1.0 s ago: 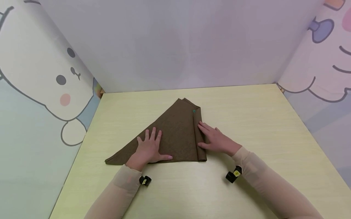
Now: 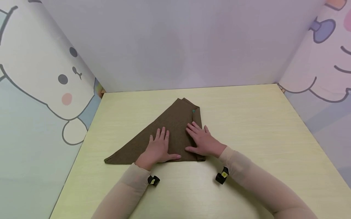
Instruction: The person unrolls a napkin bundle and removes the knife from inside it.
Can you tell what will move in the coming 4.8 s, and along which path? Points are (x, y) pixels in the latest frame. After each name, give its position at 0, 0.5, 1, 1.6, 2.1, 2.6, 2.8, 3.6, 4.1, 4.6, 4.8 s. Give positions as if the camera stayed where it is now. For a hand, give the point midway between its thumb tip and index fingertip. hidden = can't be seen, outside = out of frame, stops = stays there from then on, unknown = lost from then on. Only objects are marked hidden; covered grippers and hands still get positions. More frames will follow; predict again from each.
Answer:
iridescent table knife: (194, 111) (195, 111) (196, 113) (198, 113) (200, 114) (202, 113) (205, 115) (205, 115) (206, 117) stops
right hand: (186, 139) (190, 139) (194, 139) (199, 138) (203, 137) (207, 137) (208, 137) (202, 139) (205, 139) (209, 138) (210, 137)

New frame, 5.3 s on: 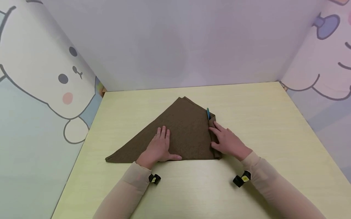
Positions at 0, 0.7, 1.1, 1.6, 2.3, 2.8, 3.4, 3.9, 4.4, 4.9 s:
iridescent table knife: (209, 117) (210, 116) (212, 116) (213, 118) (216, 119) (216, 120) (216, 120) (217, 120) (219, 122) (221, 124)
right hand: (212, 136) (215, 135) (216, 135) (217, 134) (221, 135) (212, 139) (214, 138) (217, 137) (221, 136) (224, 135)

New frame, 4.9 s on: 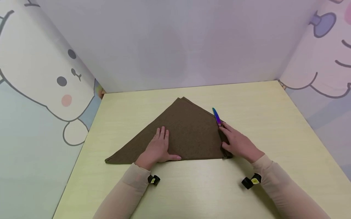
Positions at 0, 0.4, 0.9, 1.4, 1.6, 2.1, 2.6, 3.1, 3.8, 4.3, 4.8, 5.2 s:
iridescent table knife: (219, 123) (220, 124) (225, 125) (226, 126) (226, 127) (227, 127) (226, 127) (227, 127) (230, 128) stops
right hand: (223, 135) (225, 135) (231, 134) (231, 134) (230, 136) (229, 143) (229, 144) (233, 143) (238, 142) (243, 142) (241, 141) (236, 144)

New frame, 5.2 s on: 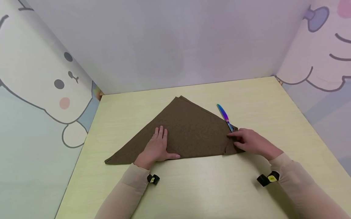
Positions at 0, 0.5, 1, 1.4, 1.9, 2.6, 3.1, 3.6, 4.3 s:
right hand: (234, 141) (234, 143) (234, 145) (236, 147) (239, 147) (250, 140) (257, 136) (262, 141) (270, 147)

